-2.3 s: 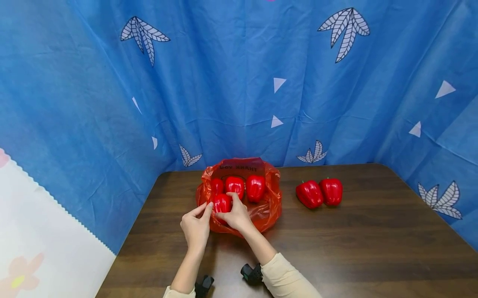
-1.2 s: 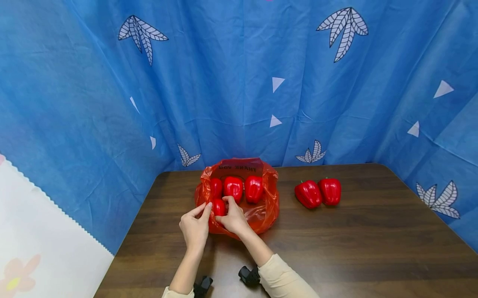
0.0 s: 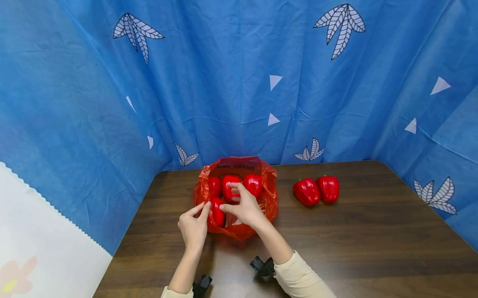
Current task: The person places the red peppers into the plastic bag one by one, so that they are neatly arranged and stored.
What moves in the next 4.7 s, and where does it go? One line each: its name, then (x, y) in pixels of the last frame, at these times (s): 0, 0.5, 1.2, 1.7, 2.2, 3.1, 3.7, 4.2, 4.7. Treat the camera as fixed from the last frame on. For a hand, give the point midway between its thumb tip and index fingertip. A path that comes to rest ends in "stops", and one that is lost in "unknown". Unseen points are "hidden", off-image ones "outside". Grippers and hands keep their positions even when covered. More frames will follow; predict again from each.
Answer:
right hand: (224, 196) (257, 180) (318, 169) (339, 172) (339, 178) (333, 183) (333, 183) (337, 182) (339, 178)

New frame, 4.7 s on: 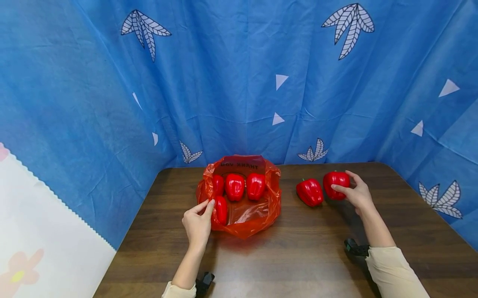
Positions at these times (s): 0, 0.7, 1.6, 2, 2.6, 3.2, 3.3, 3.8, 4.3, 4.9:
red bell pepper: (337, 185) (326, 177) (280, 174) (257, 181) (240, 190) (238, 199) (238, 200) (238, 203) (238, 207) (238, 208)
right hand: (344, 179) (334, 169) (286, 167) (262, 174) (243, 185) (239, 193) (239, 195) (239, 198) (237, 203) (237, 204)

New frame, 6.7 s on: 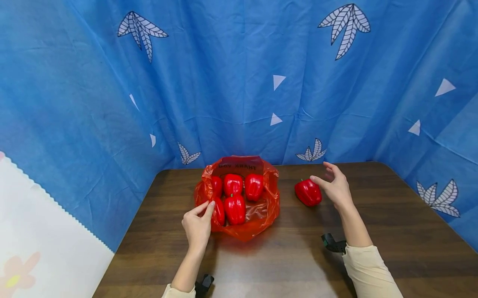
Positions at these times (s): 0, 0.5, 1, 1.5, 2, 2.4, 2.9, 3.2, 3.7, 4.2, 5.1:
red bell pepper: (308, 192) (308, 192) (307, 192) (308, 192) (307, 192) (308, 192) (308, 189) (307, 184) (298, 176) (275, 180) (253, 193)
right hand: (320, 170) (318, 181) (313, 185) (312, 187) (312, 187) (313, 187) (315, 183) (313, 177) (305, 169) (281, 175) (252, 189)

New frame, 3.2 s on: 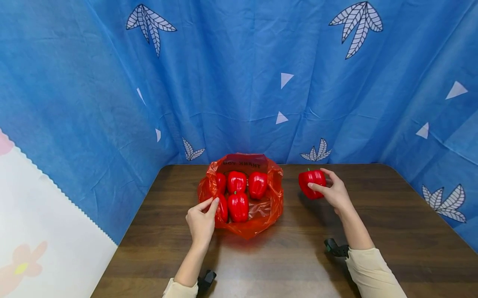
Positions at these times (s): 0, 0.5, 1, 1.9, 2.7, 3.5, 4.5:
red bell pepper: (312, 184) (304, 176) (281, 179) (259, 192) (259, 197) (261, 200) hidden
right hand: (318, 177) (311, 169) (286, 174) (257, 188) (260, 191) (262, 195) unknown

